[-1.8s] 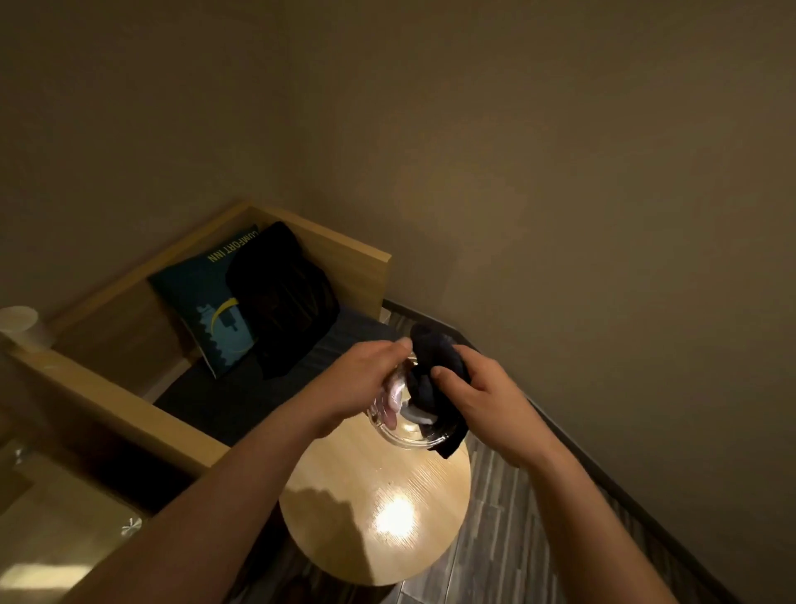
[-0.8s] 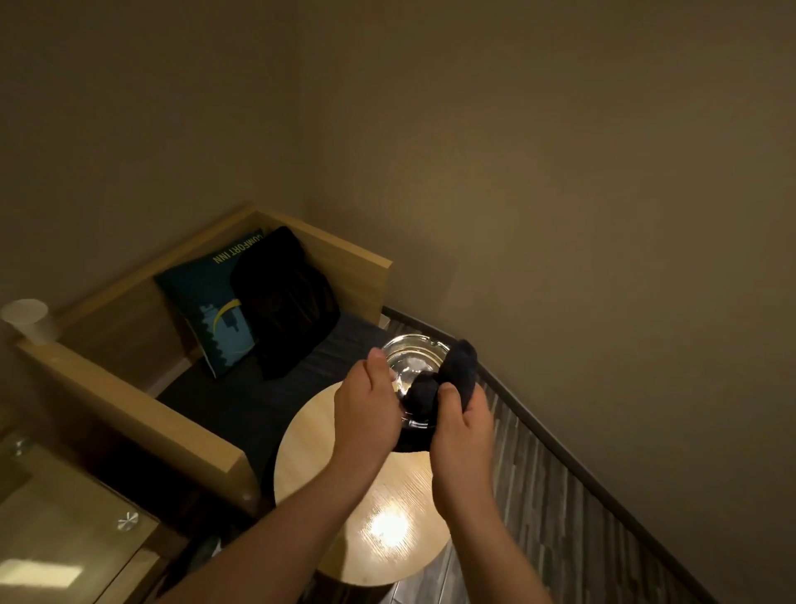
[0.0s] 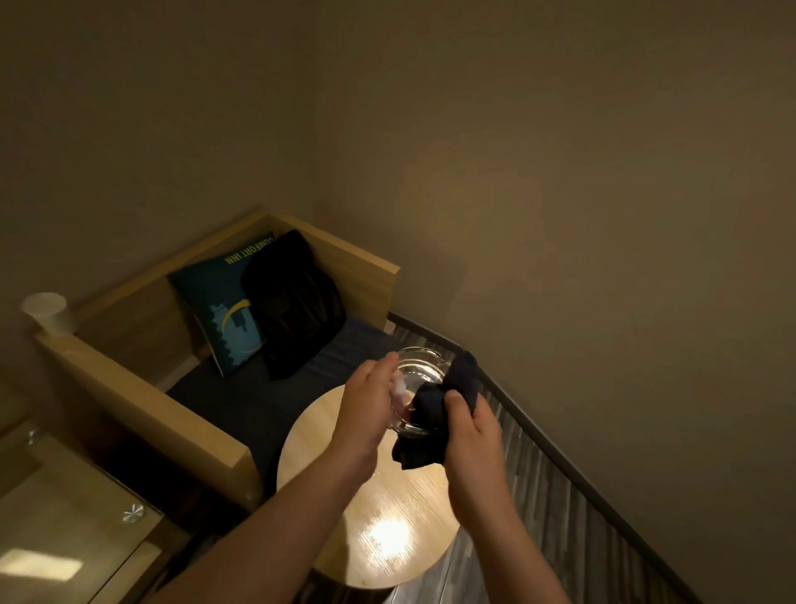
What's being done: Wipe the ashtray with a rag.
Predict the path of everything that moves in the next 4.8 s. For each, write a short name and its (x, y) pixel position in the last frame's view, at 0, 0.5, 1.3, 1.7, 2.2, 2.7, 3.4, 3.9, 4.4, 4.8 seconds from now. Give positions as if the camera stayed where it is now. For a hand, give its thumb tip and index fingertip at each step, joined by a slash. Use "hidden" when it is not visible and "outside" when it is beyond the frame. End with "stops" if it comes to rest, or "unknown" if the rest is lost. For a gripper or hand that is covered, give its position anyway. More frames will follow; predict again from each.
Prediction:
dark rag: (438, 408) (424, 392) (416, 392) (427, 388) (425, 379) (424, 368) (421, 379) (422, 385) (417, 372) (423, 372)
round glass ashtray: (420, 389) (415, 415) (410, 405) (414, 394) (413, 386) (416, 393) (406, 393) (413, 386) stops
left hand: (392, 357)/(409, 369) (402, 365)/(440, 374) (388, 356)/(424, 363) (391, 352)/(417, 343) (397, 347)/(405, 334) (397, 342)/(418, 339) (399, 335)/(425, 351) (385, 348)/(404, 338) (398, 338)/(416, 340) (388, 346)/(404, 334)
right hand: (450, 391)/(433, 385) (438, 376)/(437, 343) (412, 384)/(408, 367) (420, 373)/(424, 357) (428, 368)/(431, 355) (422, 371)/(419, 348) (422, 381)/(418, 362) (429, 379)/(432, 365) (421, 377)/(416, 358) (428, 370)/(429, 356)

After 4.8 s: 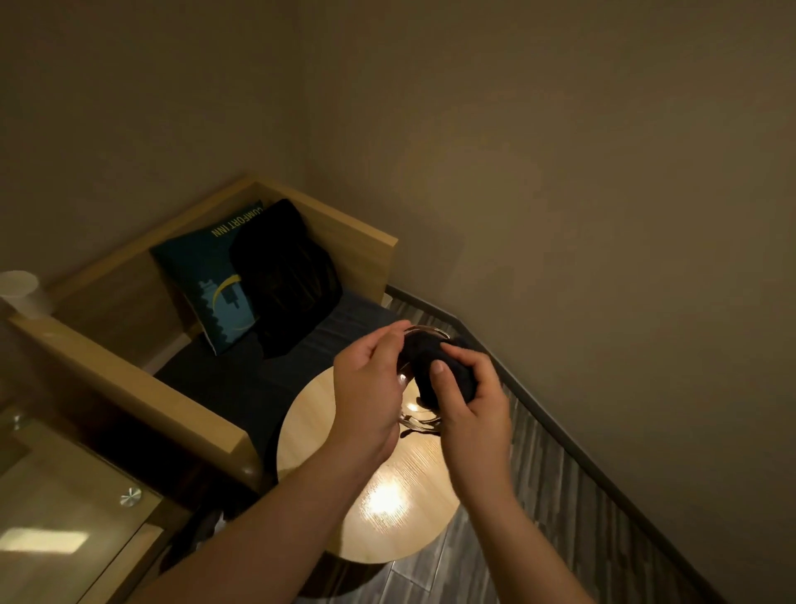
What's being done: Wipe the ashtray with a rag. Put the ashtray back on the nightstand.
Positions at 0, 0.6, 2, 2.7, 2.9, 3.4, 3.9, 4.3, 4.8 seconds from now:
dark rag: (437, 367) (442, 364) (424, 459) (379, 456) (338, 472) (350, 475) (364, 492) stops
round glass ashtray: (425, 380) (427, 382) (404, 425) (313, 416) (296, 434) (302, 453) (328, 444) (315, 441) (107, 528)
left hand: (396, 336)/(414, 323) (410, 328)/(429, 327) (388, 383)/(405, 377) (294, 388)/(302, 383) (288, 412)/(292, 404) (282, 426)/(292, 423) (301, 419)/(314, 412) (285, 419)/(291, 405) outside/(39, 506)
right hand: (441, 364)/(442, 348) (441, 364)/(437, 346) (427, 427)/(409, 439) (390, 447)/(379, 447) (344, 462)/(338, 466) (358, 478)/(368, 466) (376, 444)/(360, 454) (351, 437)/(339, 438) (174, 478)/(155, 489)

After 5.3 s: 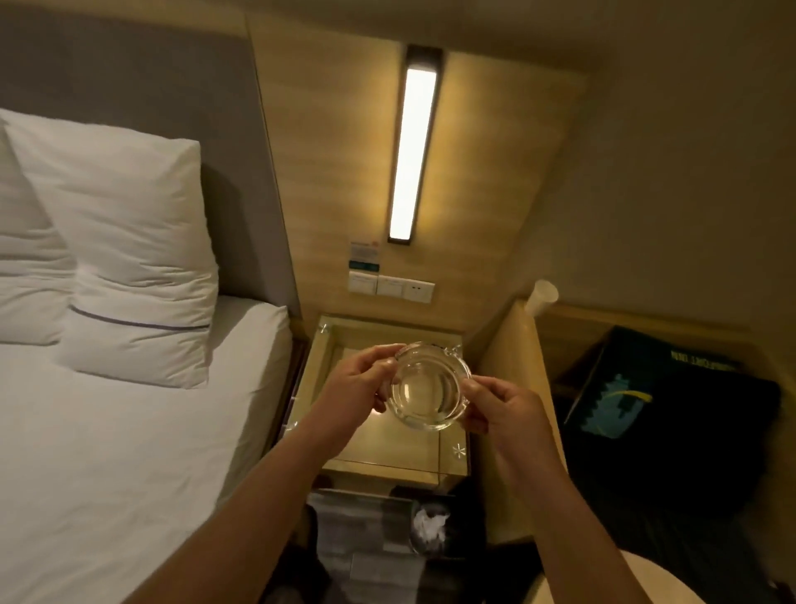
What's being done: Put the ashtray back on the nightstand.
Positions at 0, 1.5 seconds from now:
round glass ashtray: (427, 386) (333, 327)
left hand: (391, 361)/(412, 352) (316, 321)/(316, 332)
right hand: (466, 383)/(458, 383) (348, 326)/(343, 331)

